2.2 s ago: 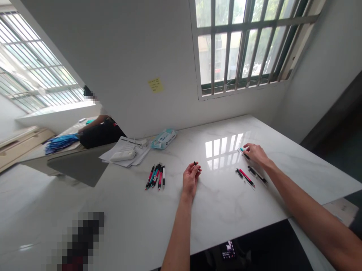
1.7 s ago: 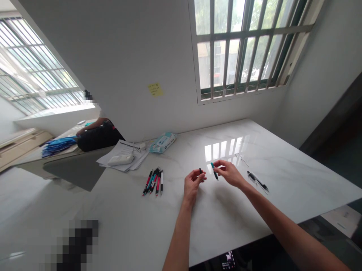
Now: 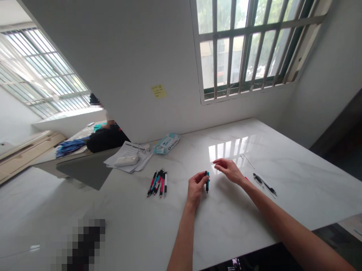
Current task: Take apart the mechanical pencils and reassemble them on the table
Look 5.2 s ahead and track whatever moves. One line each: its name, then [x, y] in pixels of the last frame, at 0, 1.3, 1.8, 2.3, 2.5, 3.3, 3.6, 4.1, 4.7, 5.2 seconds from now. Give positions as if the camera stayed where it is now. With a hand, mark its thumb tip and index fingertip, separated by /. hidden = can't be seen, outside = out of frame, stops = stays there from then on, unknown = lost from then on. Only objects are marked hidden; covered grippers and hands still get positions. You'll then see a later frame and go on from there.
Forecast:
thin inner lead tube: [249, 162] [249, 162] [249, 162] [249, 162] [249, 162] [248, 158] [231, 150] [210, 165] [209, 169] [213, 170]
right hand: [214, 166]/[213, 164] [214, 171]/[209, 170] [212, 170]/[214, 169] [210, 173]/[211, 173] [211, 172]/[211, 174] [255, 160]/[255, 161] [233, 156]/[231, 154] [208, 171]/[209, 171] [239, 158]/[240, 158] [223, 155]/[222, 155]

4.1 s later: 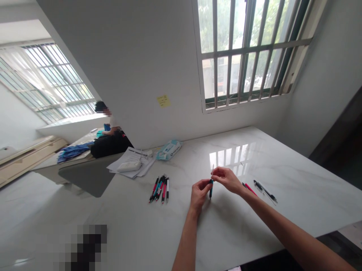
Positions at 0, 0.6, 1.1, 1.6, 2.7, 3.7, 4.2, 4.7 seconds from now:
teal pencil barrel: [211, 189] [210, 188] [211, 190] [211, 189] [211, 190] [200, 185] [201, 185] [203, 185]
black pencil grip section: hidden hidden hidden hidden hidden [219, 168] [217, 170] [215, 177]
left hand: [214, 183]/[213, 180] [212, 183]/[211, 180] [215, 185]/[214, 183] [215, 185]/[214, 183] [216, 184]/[215, 182] [203, 183]/[204, 180] [204, 183]/[205, 181] [208, 184]/[208, 181]
right hand: [211, 176]/[211, 176] [240, 164]/[242, 164] [225, 160]/[223, 160] [220, 166]/[220, 163] [213, 185]/[213, 182] [220, 169]/[218, 167] [217, 172]/[216, 170] [215, 179]/[212, 178]

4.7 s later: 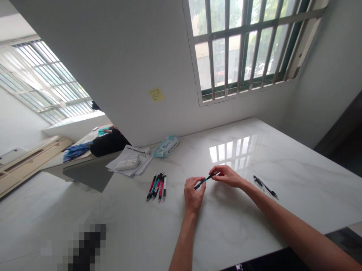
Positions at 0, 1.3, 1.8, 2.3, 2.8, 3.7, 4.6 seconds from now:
black pencil grip section: [212, 175] [211, 178] [212, 177] [211, 177] [211, 177] [211, 178] [210, 184]
right hand: [212, 177]/[210, 176] [211, 177]/[213, 180] [213, 178]/[210, 177] [213, 178]/[211, 175] [213, 178]/[212, 176] [211, 177]/[212, 177] [215, 185]/[213, 184]

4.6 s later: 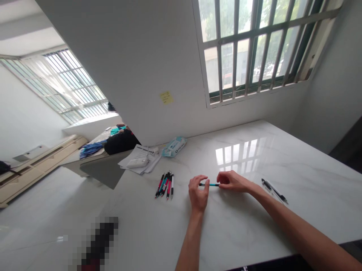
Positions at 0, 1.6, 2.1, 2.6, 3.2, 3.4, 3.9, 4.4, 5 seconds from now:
teal pencil barrel: [207, 184] [180, 183] stops
black pencil grip section: [217, 184] [182, 189] stops
red pencil barrel: hidden [262, 191] [262, 191] [262, 191] [260, 189] [254, 184] [243, 170] stops
black pencil grip section: hidden [256, 188] [256, 188] [256, 188] [259, 203] [248, 217] [248, 217] [248, 217] [230, 218]
left hand: [207, 180]/[208, 179] [198, 179]/[202, 182] [215, 181]/[218, 185] [215, 182]/[217, 186] [218, 180]/[221, 184] [224, 175]/[226, 180] [224, 173]/[226, 174] [226, 174]/[228, 176] [234, 220]/[234, 210]

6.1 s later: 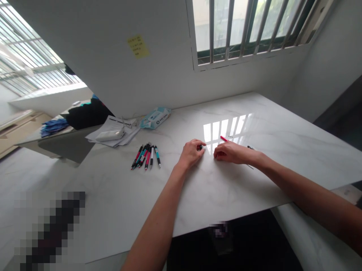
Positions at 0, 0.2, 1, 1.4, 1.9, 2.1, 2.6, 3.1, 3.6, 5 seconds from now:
black pencil grip section: [200, 148] [199, 147] [204, 137] [205, 137] [205, 138] [205, 138] [207, 136] [206, 138] [207, 138] [209, 136]
small metal cone tip: [210, 147] [207, 144] [210, 137] [208, 139] [208, 138] stops
left hand: [203, 149]/[207, 146] [201, 150]/[207, 146] [205, 142]/[208, 139] [209, 140]/[204, 138] [206, 140]/[207, 139] stops
right hand: [217, 157]/[215, 159] [211, 145]/[209, 146] [210, 138]/[212, 138] [207, 141]/[209, 140] [208, 139]/[207, 137] [208, 139]/[207, 137] [209, 137]/[209, 135] [209, 139]/[209, 139] stops

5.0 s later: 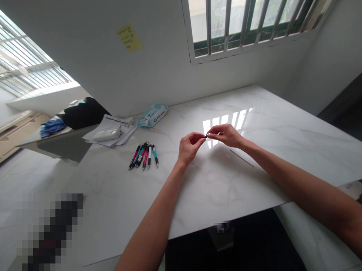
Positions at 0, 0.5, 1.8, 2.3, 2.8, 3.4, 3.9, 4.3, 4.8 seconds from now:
red pencil barrel: hidden hidden hidden hidden hidden [223, 138] [208, 139] [215, 145] [223, 157]
black pencil grip section: [205, 136] [205, 135] [205, 138] [204, 138] [204, 136] [198, 135] [199, 134] [198, 135] [202, 136]
left hand: [207, 138]/[204, 138] [205, 137]/[203, 137] [207, 140]/[204, 137] [207, 140]/[203, 136] [203, 135]/[199, 131] [204, 138]/[199, 132] [208, 139]/[206, 134] stops
right hand: [207, 137]/[207, 137] [207, 138]/[206, 137] [207, 136]/[209, 143] [208, 136]/[209, 140] [206, 136]/[211, 145] [224, 141]/[225, 139] [209, 142]/[207, 141] [218, 148]/[218, 147] [225, 152]/[219, 155]

